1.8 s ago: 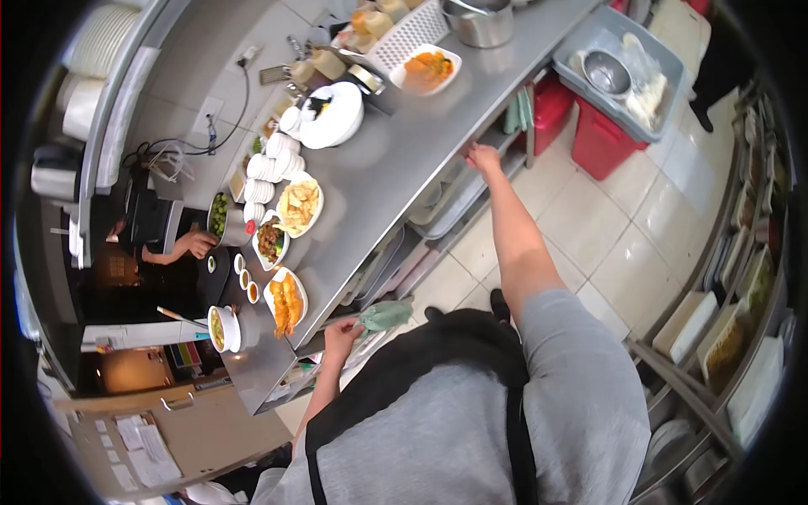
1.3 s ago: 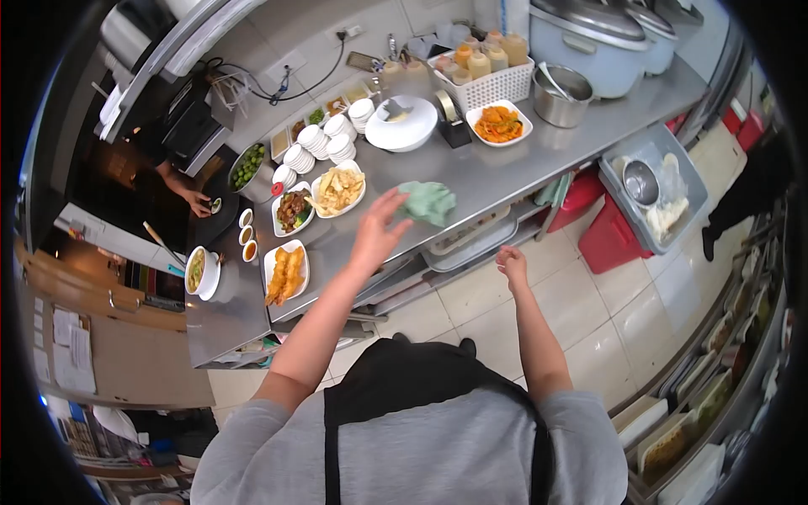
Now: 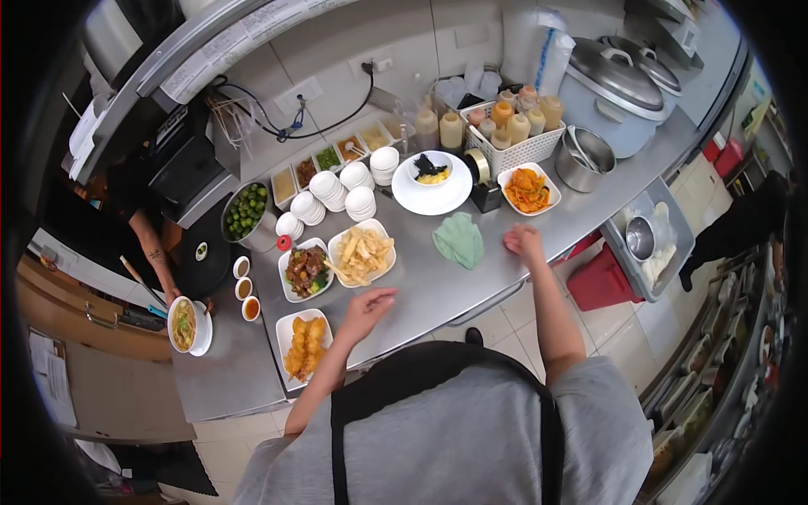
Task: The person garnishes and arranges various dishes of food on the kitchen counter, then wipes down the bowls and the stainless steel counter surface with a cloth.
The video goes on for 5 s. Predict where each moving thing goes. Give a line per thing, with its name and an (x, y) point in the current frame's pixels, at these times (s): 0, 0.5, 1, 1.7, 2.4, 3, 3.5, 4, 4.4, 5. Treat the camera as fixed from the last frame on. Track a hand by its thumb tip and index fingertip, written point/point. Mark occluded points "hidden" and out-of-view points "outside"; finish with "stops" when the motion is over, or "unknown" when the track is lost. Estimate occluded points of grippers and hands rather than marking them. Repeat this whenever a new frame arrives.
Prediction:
green cleaning cloth: (458, 240) (458, 240) (458, 240) (458, 240) (458, 240) (458, 240) (458, 240) (458, 240) (431, 269) (384, 423)
white square bowl of orange food: (529, 189) (532, 193) (481, 245) (358, 316) (435, 271) (548, 194) (539, 183) stops
white square bowl of shrimp tempura: (304, 347) (304, 347) (304, 347) (305, 344) (299, 331) stops
left hand: (393, 303)/(396, 293) (384, 293)/(391, 292) (357, 281)/(367, 278) (278, 376)/(293, 376) (246, 319)/(240, 319) (314, 193)/(309, 183) (247, 73)/(243, 64) (280, 138)/(293, 126) (385, 338)/(390, 336) (393, 442)/(381, 440)
right hand: (512, 225)/(510, 228) (538, 212)/(535, 205) (514, 256)/(505, 241) (388, 322)/(387, 311) (475, 276)/(466, 268) (556, 215)/(553, 214) (523, 225)/(522, 221) (495, 235)/(495, 224) (444, 287)/(431, 282) (374, 418)/(370, 420)

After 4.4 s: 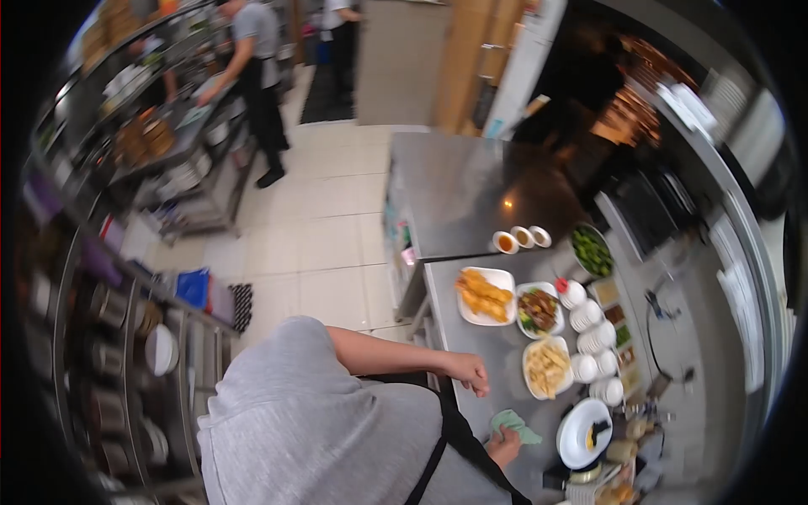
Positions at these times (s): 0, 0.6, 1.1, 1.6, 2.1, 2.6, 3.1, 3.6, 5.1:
green cleaning cloth: (514, 427) (390, 362) (333, 305) (350, 268) (459, 227) (469, 172) (472, 185) (458, 204) (550, 178)
left hand: (485, 393)/(484, 395) (371, 366)/(373, 354) (308, 287)/(310, 283) (330, 253)/(340, 249) (337, 204)/(343, 201) (361, 183)/(366, 182) (386, 160)/(387, 163) (402, 133)/(403, 127) (418, 135)/(419, 130)
right hand: (497, 437)/(505, 427) (405, 360)/(404, 355) (357, 302)/(363, 299) (363, 245)/(346, 248) (438, 215)/(463, 214) (449, 164)/(466, 160) (450, 178)/(468, 175) (435, 188)/(457, 193) (539, 166)/(550, 170)

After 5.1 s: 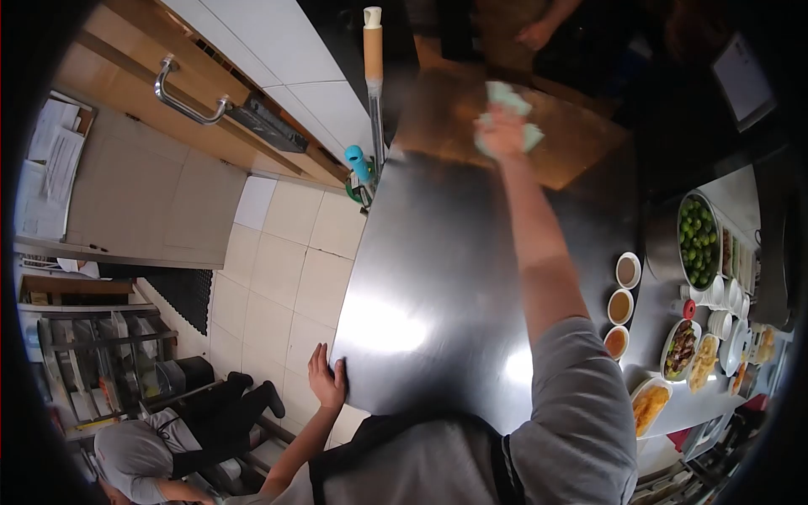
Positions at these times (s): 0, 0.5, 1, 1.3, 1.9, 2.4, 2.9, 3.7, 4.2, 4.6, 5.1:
green cleaning cloth: (509, 116) (370, 354) (553, 447) (396, 431) (540, 491) (563, 493) (581, 493) (710, 400) (704, 394) (653, 456) (672, 418)
white square bowl of shrimp tempura: (650, 405) (650, 405) (650, 405) (650, 405) (650, 405) (650, 405) (650, 405) (650, 405) (650, 405) (647, 410) (628, 423)
left hand: (340, 361)/(324, 347) (337, 368)/(321, 352) (338, 381)/(326, 359) (371, 427)/(359, 406) (531, 495)/(548, 484) (638, 370)/(633, 360) (661, 360)/(655, 340) (624, 415)/(620, 408) (628, 407)/(624, 399) (634, 408)/(631, 396) (601, 430)/(608, 413)
right hand: (482, 124)/(498, 107) (368, 388)/(353, 363) (521, 430)/(546, 428) (396, 432)/(404, 423) (543, 485)/(554, 480) outside (583, 497)/(588, 494) (713, 386)/(719, 389) (699, 383)/(709, 375) (666, 445)/(667, 438) (672, 405)/(680, 396)

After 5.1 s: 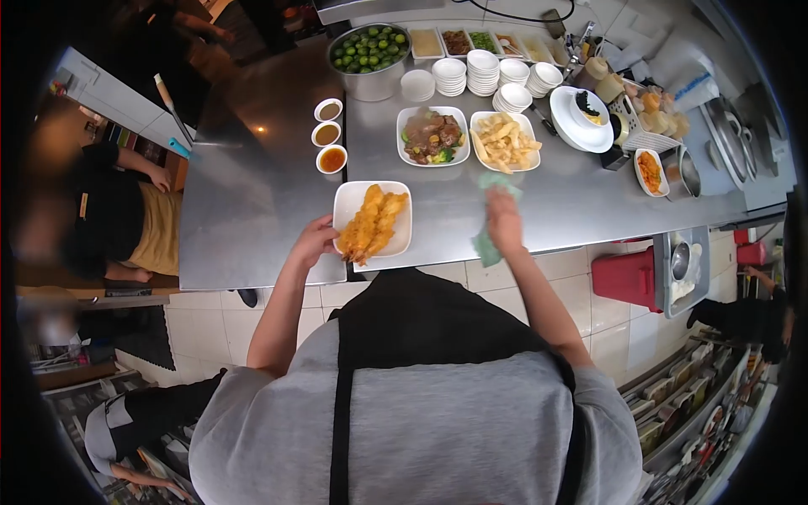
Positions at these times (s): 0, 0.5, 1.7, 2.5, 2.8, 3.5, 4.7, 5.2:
green cleaning cloth: (496, 215) (430, 214) (489, 229) (604, 211) (595, 230) stops
white square bowl of shrimp tempura: (372, 220) (326, 231) (421, 214) (439, 205) stops
left hand: (338, 235)/(349, 220) (296, 256)/(302, 234) (383, 220)/(392, 207) (589, 249)/(599, 235) (606, 313)/(612, 306) (651, 270)/(661, 261) (653, 229)/(671, 234) (653, 234)/(672, 236)
right hand: (495, 205)/(494, 188) (414, 236)/(410, 210) (497, 267)/(483, 247) (618, 220)/(618, 221) (583, 301)/(585, 297) (485, 414)/(478, 420) (507, 386)/(504, 391) (507, 387)/(503, 392)

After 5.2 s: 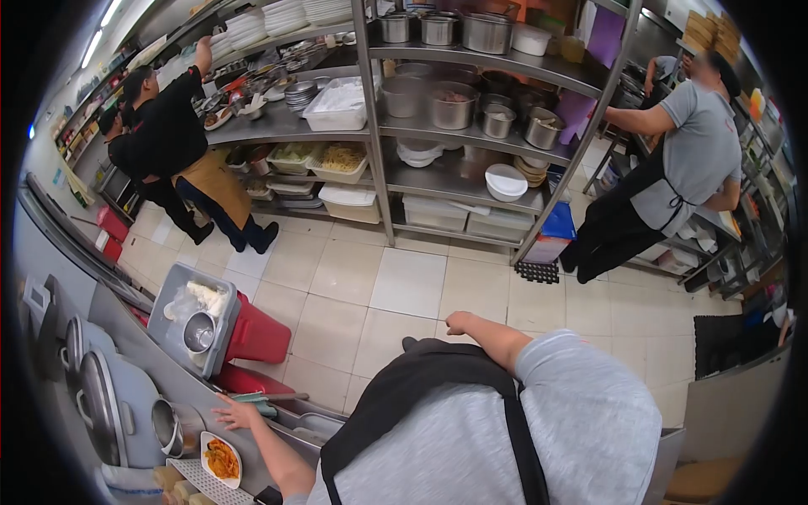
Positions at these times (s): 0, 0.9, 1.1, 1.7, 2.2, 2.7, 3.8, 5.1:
left hand: (238, 407)/(215, 393) (236, 405)/(217, 396) (235, 405)/(216, 396) (241, 399)/(224, 377) (244, 398)/(232, 380) (243, 397)/(232, 382) (283, 375)/(285, 380) (514, 407)/(495, 415)

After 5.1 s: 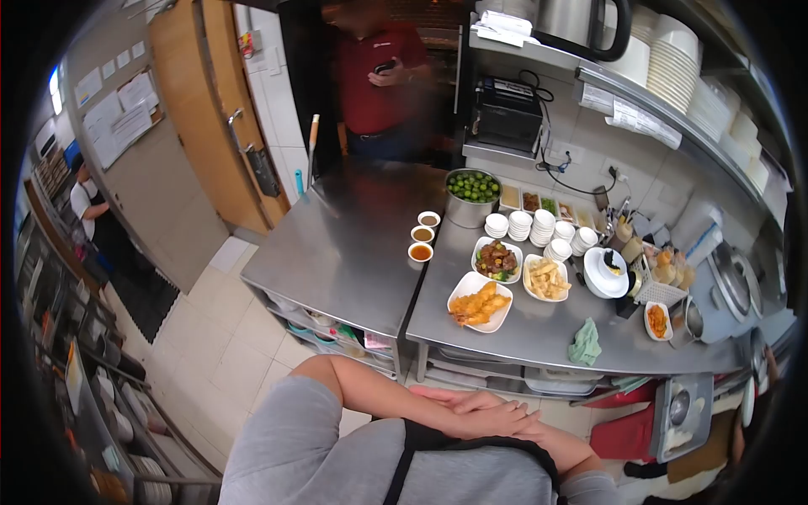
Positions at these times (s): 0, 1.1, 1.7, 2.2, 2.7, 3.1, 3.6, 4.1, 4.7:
left hand: (517, 432)/(546, 428) (483, 425)/(517, 414) (520, 445)/(550, 430) (519, 449)/(550, 436) (518, 450)/(548, 439) (515, 456)/(545, 449) (527, 465)/(556, 456) (575, 467)/(602, 454) (602, 460)/(619, 447)
right hand: (450, 394)/(420, 396) (397, 375)/(382, 389) (382, 374)/(370, 386) (368, 371)/(360, 379) (364, 365)/(365, 368) (371, 372)/(374, 380) (383, 376)/(389, 386) (429, 406)/(428, 411) (477, 440)/(467, 439)

